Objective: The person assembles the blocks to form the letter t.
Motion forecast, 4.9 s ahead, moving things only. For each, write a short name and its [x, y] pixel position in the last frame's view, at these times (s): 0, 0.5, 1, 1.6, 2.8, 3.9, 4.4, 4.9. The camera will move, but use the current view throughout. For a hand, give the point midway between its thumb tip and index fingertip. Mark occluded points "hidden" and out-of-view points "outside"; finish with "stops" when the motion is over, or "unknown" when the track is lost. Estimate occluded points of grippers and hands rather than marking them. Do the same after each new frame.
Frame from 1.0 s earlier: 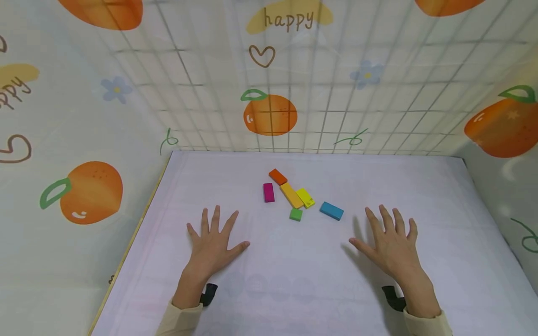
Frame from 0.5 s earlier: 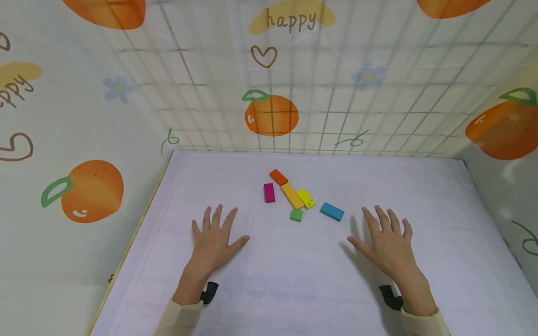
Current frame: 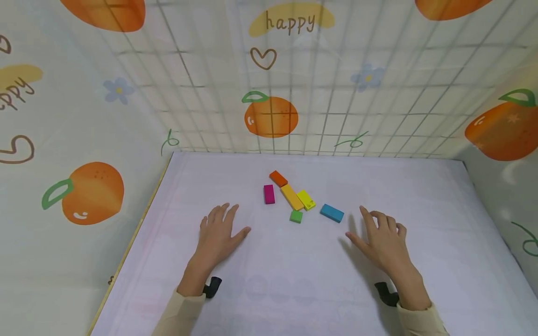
magenta block: [269, 194] [269, 194] [269, 194] [269, 194] [268, 192] [264, 200] [264, 206] [261, 212]
blue block: [332, 213] [332, 213] [332, 213] [332, 213] [332, 212] [332, 212] [330, 214] [321, 216]
left hand: [241, 217] [250, 207] [259, 198] [266, 196] [266, 198] [260, 204] [258, 208] [256, 212]
right hand: [352, 221] [346, 215] [343, 210] [338, 209] [336, 215] [336, 214] [334, 215] [324, 218]

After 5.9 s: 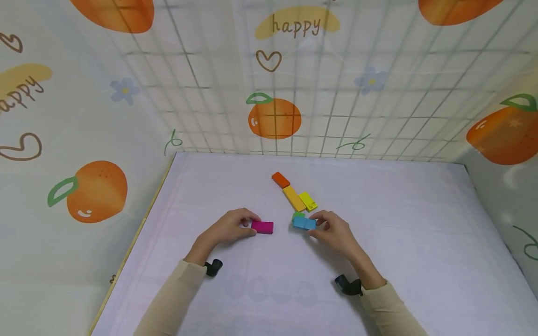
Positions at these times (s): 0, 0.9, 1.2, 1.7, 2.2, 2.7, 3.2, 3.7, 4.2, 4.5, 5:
blue block: [304, 224] [291, 226] [289, 227] [286, 228] stops
right hand: [308, 225] [294, 228] [291, 229] [289, 229] [286, 229] [285, 229] [286, 230] [286, 230] [286, 230] [287, 229] [295, 225]

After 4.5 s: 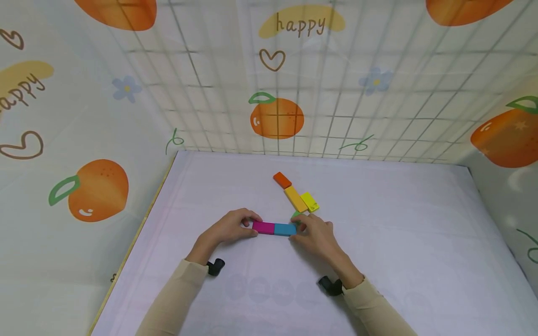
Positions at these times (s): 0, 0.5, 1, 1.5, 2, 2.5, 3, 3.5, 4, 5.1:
right hand: [289, 229] [297, 226] [305, 218] [308, 212] [310, 205] stops

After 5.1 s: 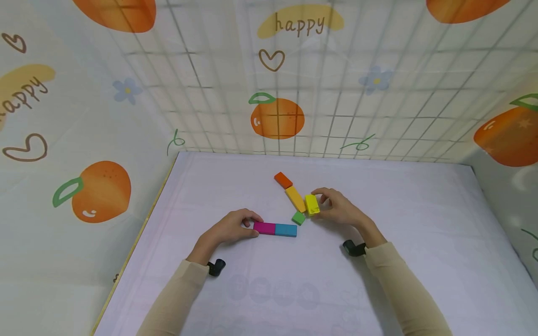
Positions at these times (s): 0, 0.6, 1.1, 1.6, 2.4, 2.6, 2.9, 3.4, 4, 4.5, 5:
short bright yellow block: [312, 204] [303, 206] [295, 206] [286, 211] [279, 212] stops
right hand: [310, 205] [302, 207] [294, 208] [284, 211] [278, 213] [277, 213] [276, 213] [276, 214] [275, 214] [280, 208] [289, 203]

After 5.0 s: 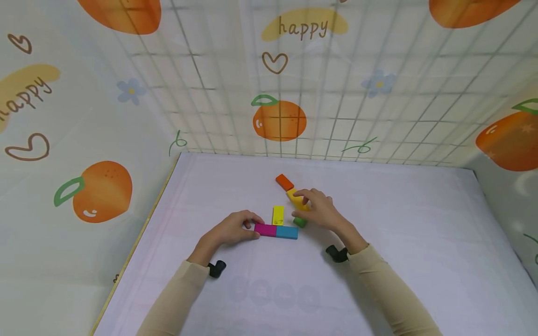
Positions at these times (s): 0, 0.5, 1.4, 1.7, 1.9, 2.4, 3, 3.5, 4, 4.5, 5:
long orange-yellow block: [297, 200] [297, 200] [297, 200] [297, 200] [299, 202] [300, 203] [301, 202] [310, 200] [312, 207] [309, 215] [302, 224]
right hand: [291, 205] [299, 204] [299, 202] [297, 202] [297, 201] [298, 202] [299, 202] [306, 200] [308, 208] [306, 216] [301, 224]

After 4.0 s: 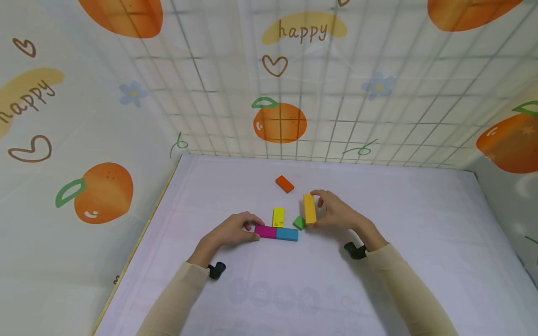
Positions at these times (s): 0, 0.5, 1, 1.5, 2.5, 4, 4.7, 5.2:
long orange-yellow block: [309, 209] [308, 216] [302, 226] [293, 233] [278, 244] [274, 256] stops
right hand: [308, 209] [306, 218] [301, 226] [292, 233] [278, 245] [273, 256] stops

